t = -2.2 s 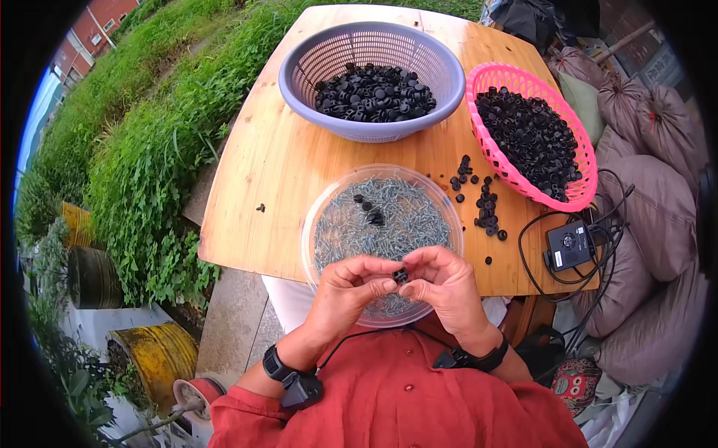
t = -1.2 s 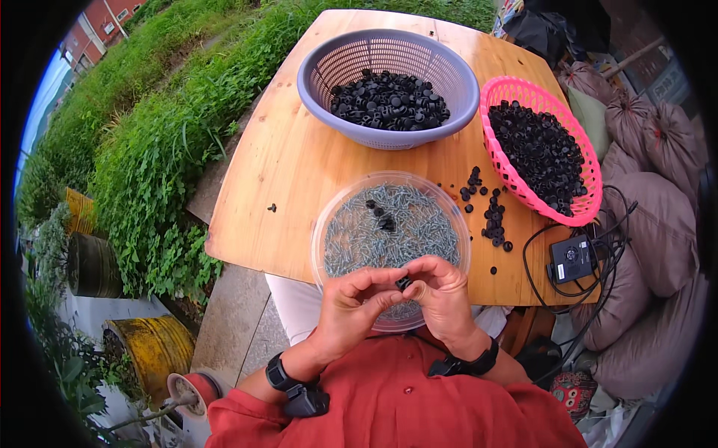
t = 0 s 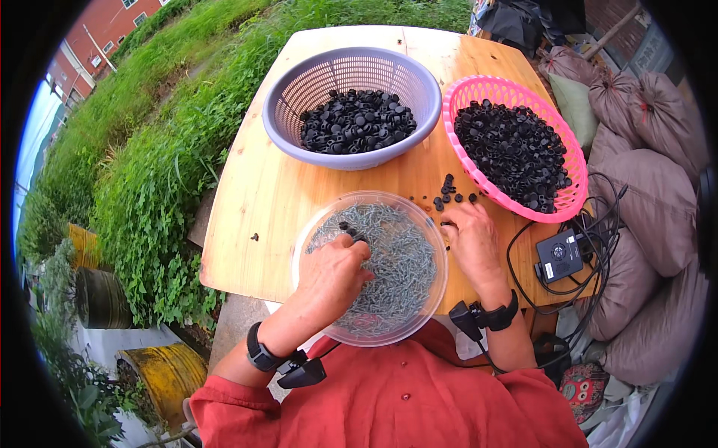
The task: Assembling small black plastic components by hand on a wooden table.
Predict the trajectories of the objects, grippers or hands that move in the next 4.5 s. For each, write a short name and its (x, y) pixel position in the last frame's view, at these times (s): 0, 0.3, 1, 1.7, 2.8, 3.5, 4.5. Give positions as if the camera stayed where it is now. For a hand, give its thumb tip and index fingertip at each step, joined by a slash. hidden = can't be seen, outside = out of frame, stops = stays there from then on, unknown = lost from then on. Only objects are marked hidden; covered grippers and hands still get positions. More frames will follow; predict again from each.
small black plastic disc: hidden (441, 226) (393, 278) hidden (395, 275) (393, 271) (391, 280)
small metal pin: hidden hidden hidden hidden (344, 277) (380, 275) (382, 279)
left hand: (366, 273)/(362, 258) (359, 272)/(355, 266) (371, 273)/(373, 263) (326, 259)/(327, 257) (345, 259)/(353, 255) (373, 277)/(377, 263) (373, 280)/(379, 270)
right hand: (448, 228)/(446, 218) (445, 233)/(444, 218) (397, 284)/(394, 272) unknown

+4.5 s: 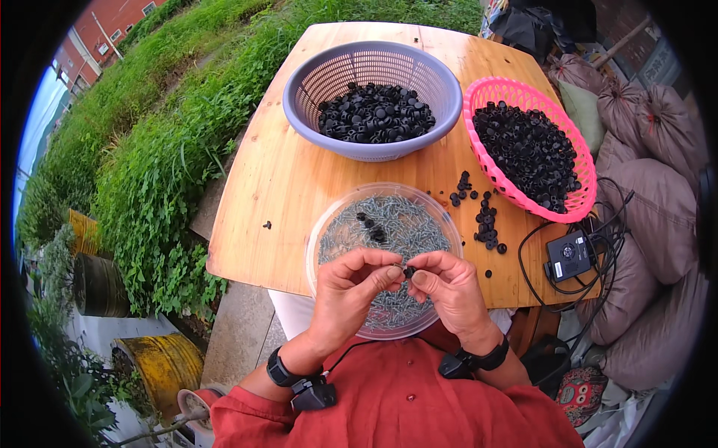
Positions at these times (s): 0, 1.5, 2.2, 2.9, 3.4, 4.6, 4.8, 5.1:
small black plastic disc: (408, 271) (425, 280) (521, 254) (509, 252) (431, 272) (406, 284) (404, 287) (403, 292)
black plastic socket cap: hidden hidden hidden (465, 228) (412, 269) (401, 284) (401, 287) (401, 292)
left hand: (393, 270)/(399, 260) (414, 286)/(413, 280) (478, 238)/(479, 226) (464, 234)/(469, 224) (406, 277)/(415, 259) (396, 289)/(405, 271) (395, 290)/(406, 276) (395, 293)/(408, 281)
right hand: (417, 274)/(411, 263) (429, 282)/(425, 273) (527, 259)/(524, 252) (516, 257)/(513, 249) (435, 276)/(433, 265) (411, 288)/(415, 273) (409, 292)/(413, 277) (408, 293)/(411, 280)

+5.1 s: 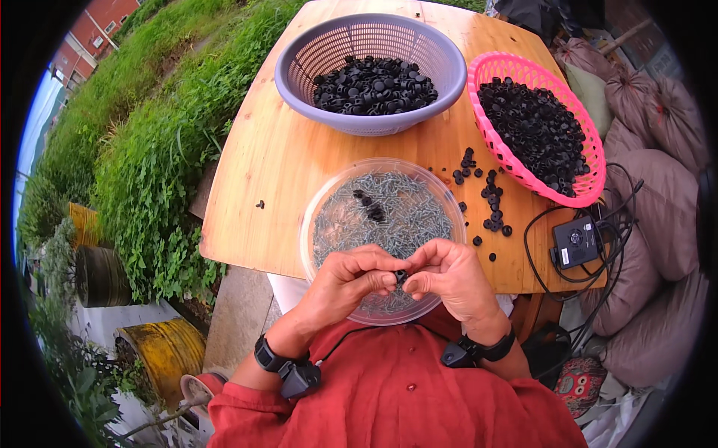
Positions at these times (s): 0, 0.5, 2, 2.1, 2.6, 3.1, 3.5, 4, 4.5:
small black plastic disc: hidden hidden hidden hidden (462, 209) (456, 227) (426, 241) (409, 247) (406, 251)
left hand: (394, 276)/(407, 264) (385, 274)/(398, 261) (353, 88)/(336, 77) (376, 122)/(363, 105) (353, 246)/(349, 235) (350, 245)/(350, 240) (353, 237)/(351, 234) (382, 246)/(396, 229) (381, 250)/(386, 226)
right hand: (407, 277)/(410, 263) (399, 275)/(404, 255) (508, 222)/(504, 214) (500, 222)/(498, 215) (465, 215)/(462, 202) (453, 236)/(457, 221) (426, 250)/(424, 233) (416, 253)/(409, 237) (408, 260)/(403, 245)

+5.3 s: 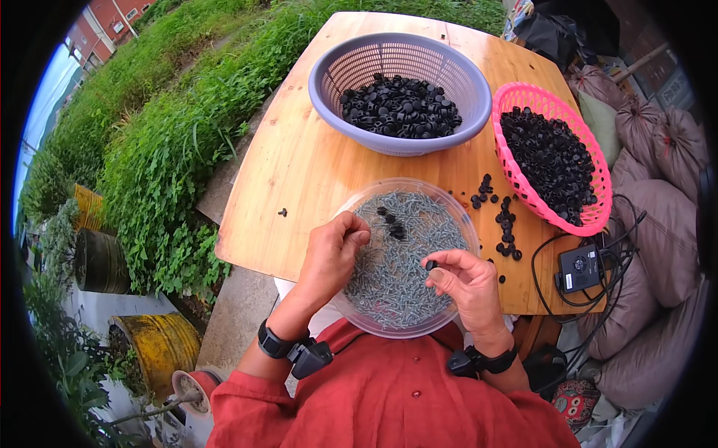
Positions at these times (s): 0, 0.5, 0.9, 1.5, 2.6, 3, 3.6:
small black plastic disc: (431, 265) (410, 276) (424, 268) (420, 274) (428, 288) (503, 271) (533, 272)
small metal pin: hidden (402, 263) (416, 273) hidden hidden hidden hidden
left hand: (363, 235)/(362, 234) (397, 271)/(396, 251) (408, 279)/(409, 272) (405, 281)/(409, 274) (419, 293)/(416, 288) (483, 261)/(484, 232) (483, 217)/(489, 209)
right hand: (434, 272)/(429, 261) (414, 279)/(409, 265) (428, 274)/(423, 258) (419, 285)/(419, 264) (433, 291)/(433, 281) (507, 276)/(512, 268) (537, 280)/(541, 272)

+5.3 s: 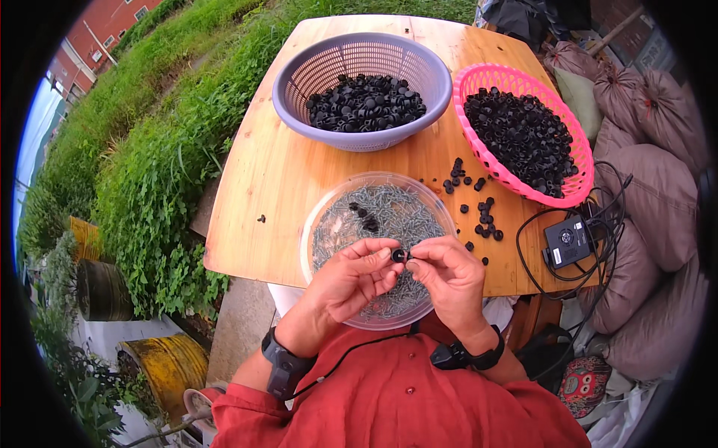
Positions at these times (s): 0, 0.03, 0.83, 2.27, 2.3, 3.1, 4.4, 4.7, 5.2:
small black plastic disc: (408, 256) (408, 256) (399, 267) (385, 273) (385, 273) (401, 292) (399, 282) (404, 280) (409, 278)
black plastic socket cap: (398, 255) (398, 255) (394, 266) (382, 273) (382, 273) (397, 292) (392, 275) stops
left hand: (382, 250)/(393, 244) (382, 251)/(393, 244) (385, 266)/(395, 259) (376, 271)/(381, 274) (375, 271)/(380, 274) (384, 286)/(393, 288) (384, 277)/(395, 263) stops
right hand: (413, 262)/(416, 254) (413, 262)/(416, 254) (406, 274)/(407, 266) (389, 279)/(378, 265) (388, 278)/(376, 264) (400, 297)/(398, 278) (408, 285)/(407, 275) (412, 287)/(411, 275) (416, 286)/(417, 272)

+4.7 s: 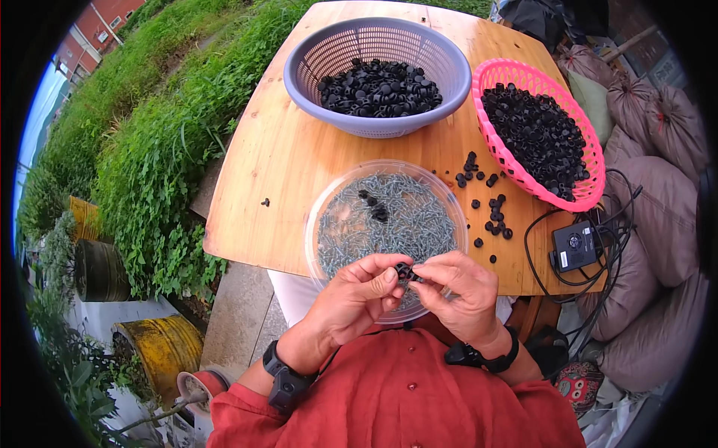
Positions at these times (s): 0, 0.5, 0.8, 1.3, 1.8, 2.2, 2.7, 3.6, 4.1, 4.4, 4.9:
small black plastic disc: (413, 274) (418, 273) (414, 276) (408, 282) (408, 284) (405, 288) (398, 285) hidden hidden hidden hidden
black plastic socket cap: (403, 271) (403, 272) (404, 275) (405, 283) (405, 284) (403, 288) (396, 285) hidden hidden hidden hidden
small black plastic disc: hidden hidden hidden hidden hidden hidden hidden (489, 228) (468, 231) (422, 248) (418, 253)
left hand: (391, 271)/(406, 260) (388, 272)/(403, 260) (388, 274)/(402, 262) (394, 282)/(406, 270) (393, 285)/(406, 269) (392, 290)/(408, 275) (386, 286)/(398, 272) (374, 101)/(363, 84) (385, 246)/(383, 241) (378, 244)/(379, 227) (352, 254)/(345, 249)
right hand: (420, 281)/(421, 269) (424, 281)/(427, 267) (422, 283)/(422, 271) (415, 283)/(413, 273) (416, 289)/(414, 275) (411, 288)/(412, 280) (401, 283)/(403, 270) (488, 232)/(491, 224) (463, 241)/(469, 231) (420, 258)/(422, 244) (415, 262)/(418, 249)

